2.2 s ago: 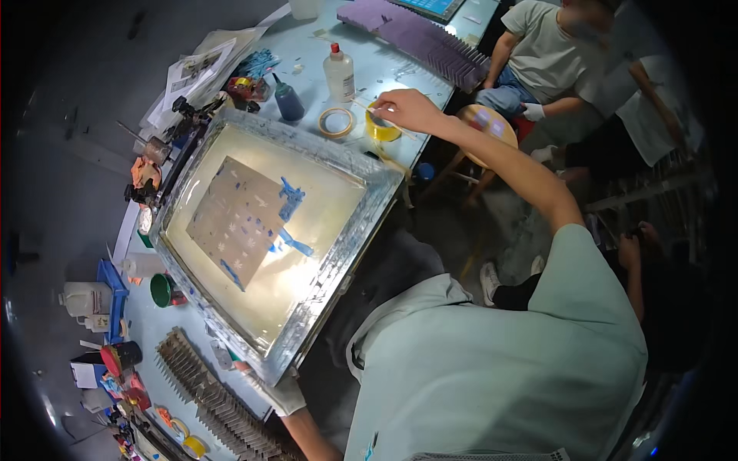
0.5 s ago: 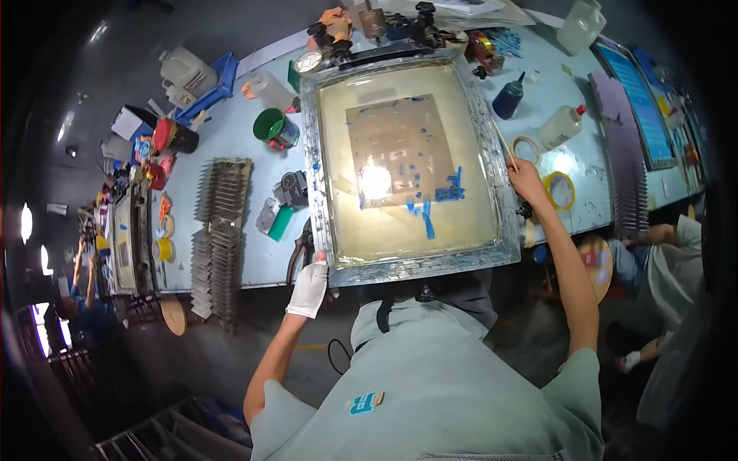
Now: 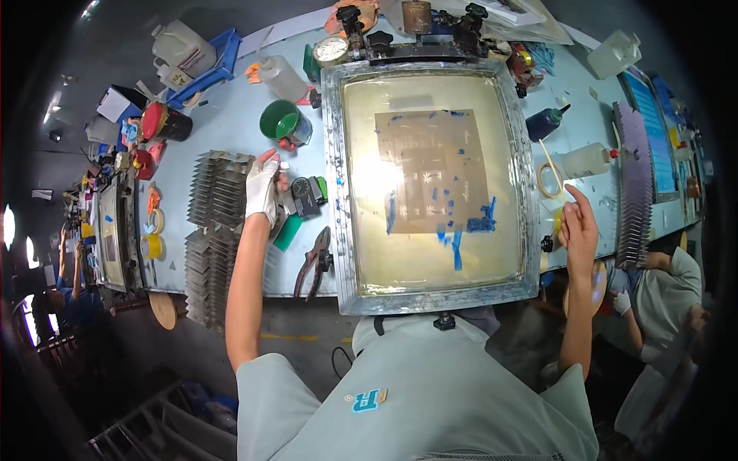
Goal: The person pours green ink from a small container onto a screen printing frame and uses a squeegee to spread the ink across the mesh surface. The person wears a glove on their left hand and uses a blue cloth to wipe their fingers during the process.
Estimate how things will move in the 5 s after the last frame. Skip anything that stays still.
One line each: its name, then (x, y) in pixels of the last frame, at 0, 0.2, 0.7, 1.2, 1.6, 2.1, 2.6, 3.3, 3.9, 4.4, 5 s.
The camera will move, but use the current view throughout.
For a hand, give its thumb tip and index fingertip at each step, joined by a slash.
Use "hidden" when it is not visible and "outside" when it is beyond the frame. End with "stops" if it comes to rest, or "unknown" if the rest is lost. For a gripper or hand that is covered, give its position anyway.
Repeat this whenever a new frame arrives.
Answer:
green ink can: (285, 123) (285, 122) (263, 120) (332, 138) (373, 142) (382, 134) (385, 120) (324, 96) (336, 93) (319, 93) (376, 108)
wooden stirring stick: (552, 166) (542, 163) (408, 143) (394, 148) (427, 162) (429, 158) (430, 150) (387, 111) (387, 111) (387, 111) (419, 137)
left hand: (275, 156)/(274, 150) (289, 146)/(289, 145) (263, 154)/(267, 153) (303, 178)/(301, 174) (330, 177)/(325, 172) (335, 170)/(334, 162) (339, 149)/(336, 138) (287, 134)/(292, 132) (293, 130)/(299, 129) (279, 131)/(283, 131) (334, 135)/(333, 130)
right hand: (569, 205)/(565, 187) (562, 210)/(557, 196) (455, 201)/(437, 149) (407, 145)/(392, 134) (436, 158)/(420, 155) (438, 157)/(417, 158) (433, 137)/(411, 141) (444, 108)/(435, 106) (470, 69)/(466, 70) (392, 90)/(389, 75) (407, 131)/(405, 114)

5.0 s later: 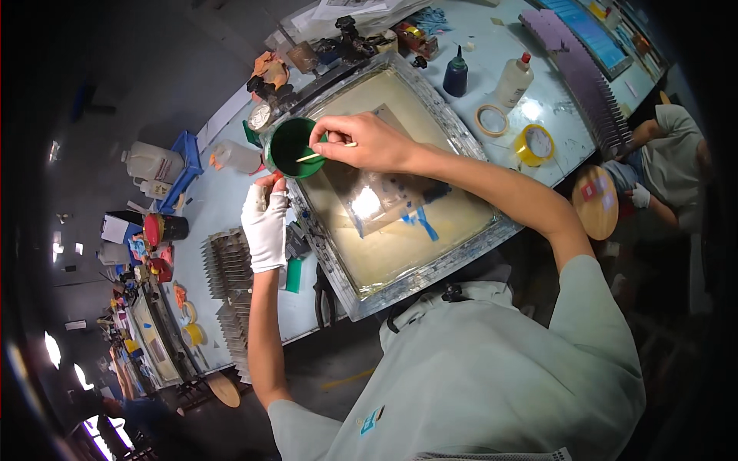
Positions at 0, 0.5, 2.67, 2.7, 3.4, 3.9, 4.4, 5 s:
green ink can: (294, 149) (311, 129) (320, 120) (323, 120) (319, 116) (319, 116) (338, 108) (328, 113)
wooden stirring stick: (322, 153) (350, 117) (355, 129) (354, 125) (352, 125) (352, 123) (365, 116) (364, 123)
left hand: (280, 183)/(280, 180) (303, 162)/(299, 158) (310, 149)/(307, 145) (310, 148)/(307, 144) (299, 139)/(295, 135) (298, 138)/(296, 134) (320, 133)/(318, 126) (313, 140)/(311, 135)
right hand: (320, 153)/(316, 141) (363, 109)/(343, 118) (369, 114)/(357, 122) (367, 118)/(356, 128) (363, 118)/(347, 124) (363, 119)/(346, 126) (374, 117)/(361, 115) (377, 120)/(365, 127)

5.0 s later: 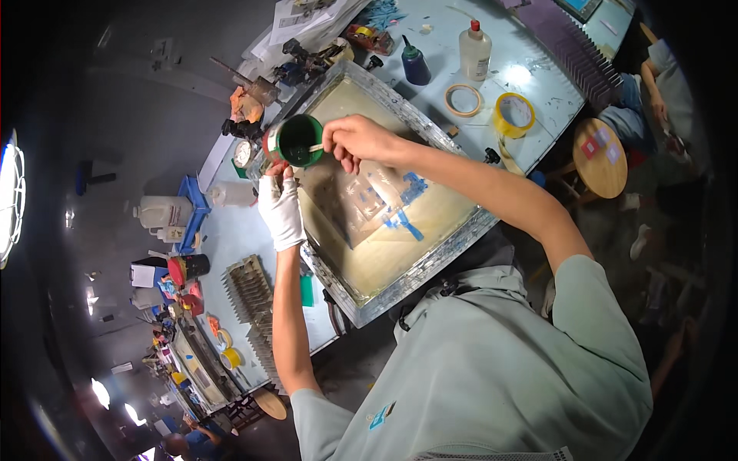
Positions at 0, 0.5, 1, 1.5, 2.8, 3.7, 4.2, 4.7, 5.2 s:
green ink can: (294, 141) (295, 142) (293, 142) (290, 138) (275, 133) (277, 131) (275, 129) stops
wooden stirring stick: (321, 146) (317, 143) (314, 138) (313, 126) (301, 117) (306, 125) (302, 119) (303, 114) (326, 111)
left hand: (287, 169)/(284, 165) (288, 169)/(285, 165) (285, 170)/(284, 166) (285, 168)/(282, 164) (270, 162)/(267, 157) (271, 158)/(268, 154) (269, 156)/(265, 152) stops
right hand: (338, 136)/(328, 146) (333, 132)/(322, 138) (331, 127)/(321, 136) (331, 119)/(320, 124) (315, 101)/(301, 113) (314, 111)/(302, 125) (308, 109)/(296, 120) (310, 103)/(298, 115) (334, 91)/(325, 106)

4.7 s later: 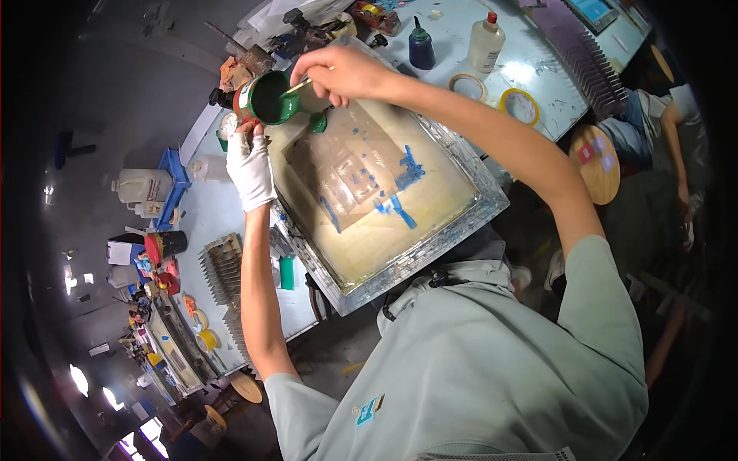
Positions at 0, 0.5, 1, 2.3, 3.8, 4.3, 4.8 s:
green ink can: (268, 99) (265, 97) (261, 89) (268, 93) (262, 124) stops
wooden stirring stick: (301, 85) (327, 83) hidden hidden (367, 101) (363, 100) (367, 111)
left hand: (256, 128)/(254, 122) (256, 126)/(253, 122) (256, 114)/(249, 112) (263, 115)/(255, 112) (240, 145)/(246, 147) stops
right hand: (310, 74)/(295, 86) (339, 63)/(326, 78) (292, 94)/(292, 101) (286, 78)/(291, 78) (371, 116)/(372, 96) (367, 116)/(387, 120) (388, 117)/(396, 130)

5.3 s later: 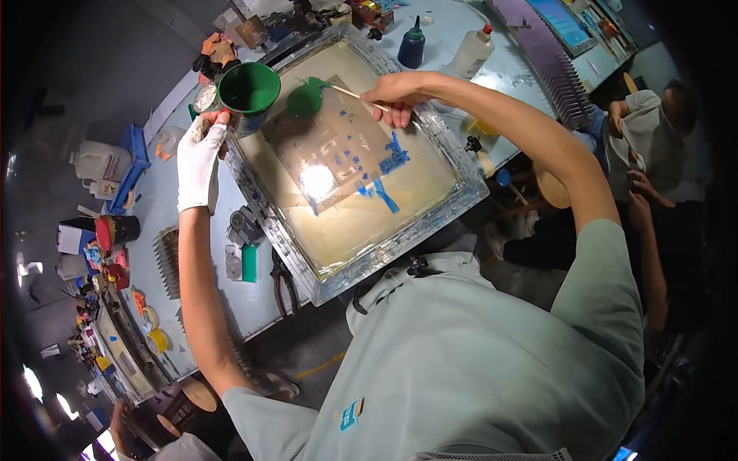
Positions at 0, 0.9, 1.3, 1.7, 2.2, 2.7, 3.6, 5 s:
green ink can: (249, 92) (252, 93) (255, 90) (254, 90) (257, 85) (260, 81) (244, 91) (163, 126)
wooden stirring stick: (354, 96) (351, 98) (351, 99) (351, 93) (346, 83) (340, 93) (359, 91) hidden
left hand: (224, 113)/(228, 116) (228, 112)/(231, 115) (232, 108)/(234, 113) (231, 108)/(234, 113) (237, 105)/(238, 110) (242, 101)/(242, 104) (227, 117)/(232, 118) (165, 140)/(163, 140)
right hand: (365, 99)/(381, 117) (356, 103)/(377, 120) (354, 111)/(379, 120) (357, 115)/(383, 119) (338, 86)/(373, 95) (340, 97)/(374, 102) (369, 101)/(413, 107) (437, 116)/(444, 138)

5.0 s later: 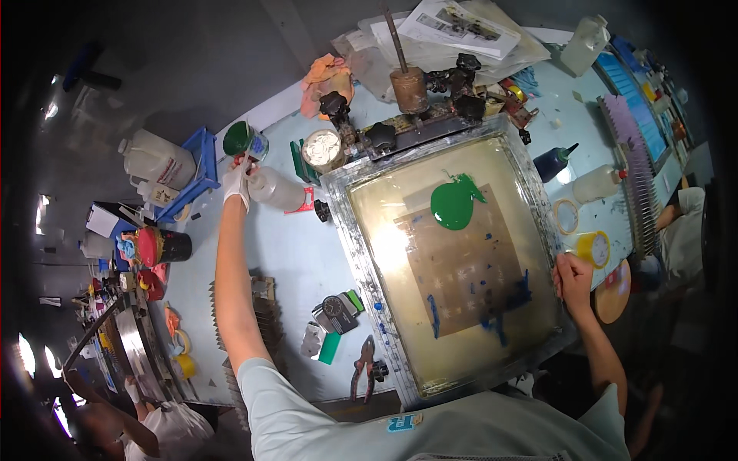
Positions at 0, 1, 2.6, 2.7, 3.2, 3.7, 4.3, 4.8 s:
green ink can: (243, 141) (266, 143) stops
blue cloth: hidden hidden (601, 204) (601, 244) (566, 294) (565, 301) stops
left hand: (245, 159)/(241, 158) (366, 322)/(388, 275) (526, 292)/(505, 238) (575, 274)/(557, 221) (542, 302)/(535, 261) (553, 310)/(561, 266) (542, 307)/(555, 262) (553, 301)/(561, 250)
right hand: (559, 255)/(557, 277) (547, 258)/(541, 268) (619, 202)/(608, 195) (616, 248)/(611, 233) (574, 302)/(573, 288) (571, 302)/(570, 291) (579, 296)/(581, 281) (581, 296)/(572, 292)

